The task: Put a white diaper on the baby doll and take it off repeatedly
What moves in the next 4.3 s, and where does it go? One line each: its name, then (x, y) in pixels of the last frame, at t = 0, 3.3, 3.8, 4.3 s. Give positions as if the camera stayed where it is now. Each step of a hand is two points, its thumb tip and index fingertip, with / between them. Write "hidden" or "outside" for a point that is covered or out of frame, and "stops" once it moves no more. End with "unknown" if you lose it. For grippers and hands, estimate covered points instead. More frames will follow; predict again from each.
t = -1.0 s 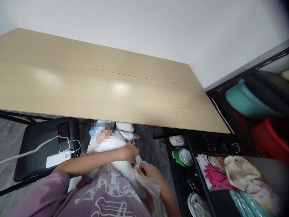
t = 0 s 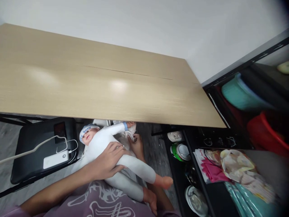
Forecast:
white diaper with orange print: (127, 139) (129, 128) (130, 128) (128, 126)
left hand: (126, 165)/(130, 156) (133, 147)/(132, 134) (133, 147)/(133, 133) (134, 146)/(134, 135)
right hand: (129, 136)/(133, 136) (135, 123)/(136, 124) (144, 122)/(145, 122) (141, 120)/(143, 118)

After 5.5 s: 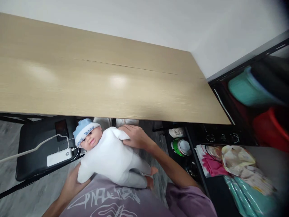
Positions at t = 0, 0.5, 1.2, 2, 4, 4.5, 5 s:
baby doll in white suit and blue hat: (115, 158) (131, 128) (121, 102) (121, 65) (121, 58) stops
white diaper with orange print: (126, 122) hidden hidden hidden (127, 138) (133, 154) (119, 127)
left hand: (90, 175)/(92, 161) (104, 125)/(103, 114) (101, 93)/(93, 90) (105, 59)/(95, 54) (130, 133)/(126, 133) (129, 161)/(126, 143) unknown
right hand: (123, 138)/(117, 131) (150, 116)/(147, 102) (143, 100)/(145, 98) (136, 64)/(140, 63) (133, 129)/(134, 131) (135, 154)/(140, 140) (125, 125)/(130, 117)

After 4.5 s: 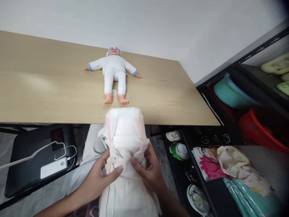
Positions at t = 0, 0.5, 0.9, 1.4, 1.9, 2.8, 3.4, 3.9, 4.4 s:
baby doll in white suit and blue hat: (115, 69) (115, 69) (115, 69) (115, 69) (115, 68) (113, 62) (113, 61) (112, 68) (112, 70)
white diaper with orange print: (127, 158) (115, 133) (114, 132) (112, 121) (111, 121) (114, 97) (113, 93) stops
right hand: (129, 158)/(134, 145) (120, 130)/(125, 123) (109, 121)/(111, 108) (105, 120)/(107, 107) (105, 120)/(108, 107) (106, 84)/(109, 75) (121, 86)/(121, 84) (126, 91)/(120, 88) (132, 96)/(123, 94)

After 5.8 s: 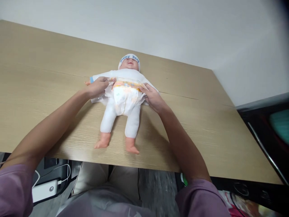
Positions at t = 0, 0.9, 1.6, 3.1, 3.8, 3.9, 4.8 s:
white diaper with orange print: (126, 98) (126, 101) (125, 99) (118, 100) (120, 99) (120, 99) (122, 102)
left hand: (118, 81)/(112, 87) (142, 101)/(141, 89) (139, 101)/(140, 88) (100, 99)/(94, 101) (115, 76)/(114, 83) (115, 82)/(113, 82) (116, 119)/(114, 119)
right hand: (139, 85)/(137, 86) (142, 102)/(149, 104) (139, 86)/(141, 94) (114, 89)/(114, 85) (115, 86)/(116, 76) (118, 86)/(116, 76) (123, 130)/(121, 130)

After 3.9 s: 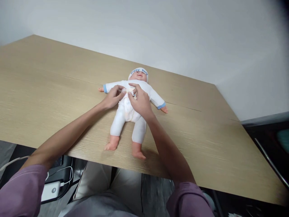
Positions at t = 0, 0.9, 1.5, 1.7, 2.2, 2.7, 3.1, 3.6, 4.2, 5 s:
white diaper with orange print: (130, 105) (133, 108) (136, 107) stops
left hand: (128, 90)/(124, 90) (127, 123)/(124, 124) (130, 117)/(123, 117) (130, 116)/(125, 115) (130, 116)/(121, 106) (131, 116)/(127, 114) (132, 113)/(131, 108) (133, 114)/(129, 115) (132, 110)/(129, 112) (132, 126)/(131, 113)
right hand: (129, 93)/(128, 85) (133, 133)/(131, 134) (134, 118)/(135, 121) (135, 119)/(134, 119) (139, 116)/(144, 116) (140, 114)/(144, 116) (135, 114)/(140, 122) (135, 116)/(139, 122) (133, 119)/(138, 121) (133, 118)/(138, 123)

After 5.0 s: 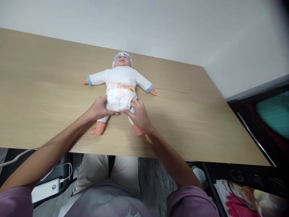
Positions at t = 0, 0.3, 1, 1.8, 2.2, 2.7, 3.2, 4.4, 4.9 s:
baby doll in white suit and blue hat: (121, 83) (121, 83) (121, 85) (137, 187) (114, 204) (114, 201) (115, 198) (116, 189) (111, 202)
white diaper with orange print: (121, 97) (121, 98) outside outside outside outside outside outside (145, 216)
left hand: (120, 115)/(118, 103) (118, 112)/(117, 106) (104, 87)/(100, 76) (101, 196)/(99, 175) outside/(84, 202) (93, 212)/(84, 193) (126, 214)/(128, 207) (142, 198)/(142, 185) outside/(150, 201)
right hand: (121, 108)/(127, 112) (123, 112)/(126, 110) (143, 90)/(149, 81) (156, 150)/(149, 139) (130, 176)/(124, 164) (133, 185)/(132, 177) (136, 172)/(136, 174) (143, 209)/outside unknown

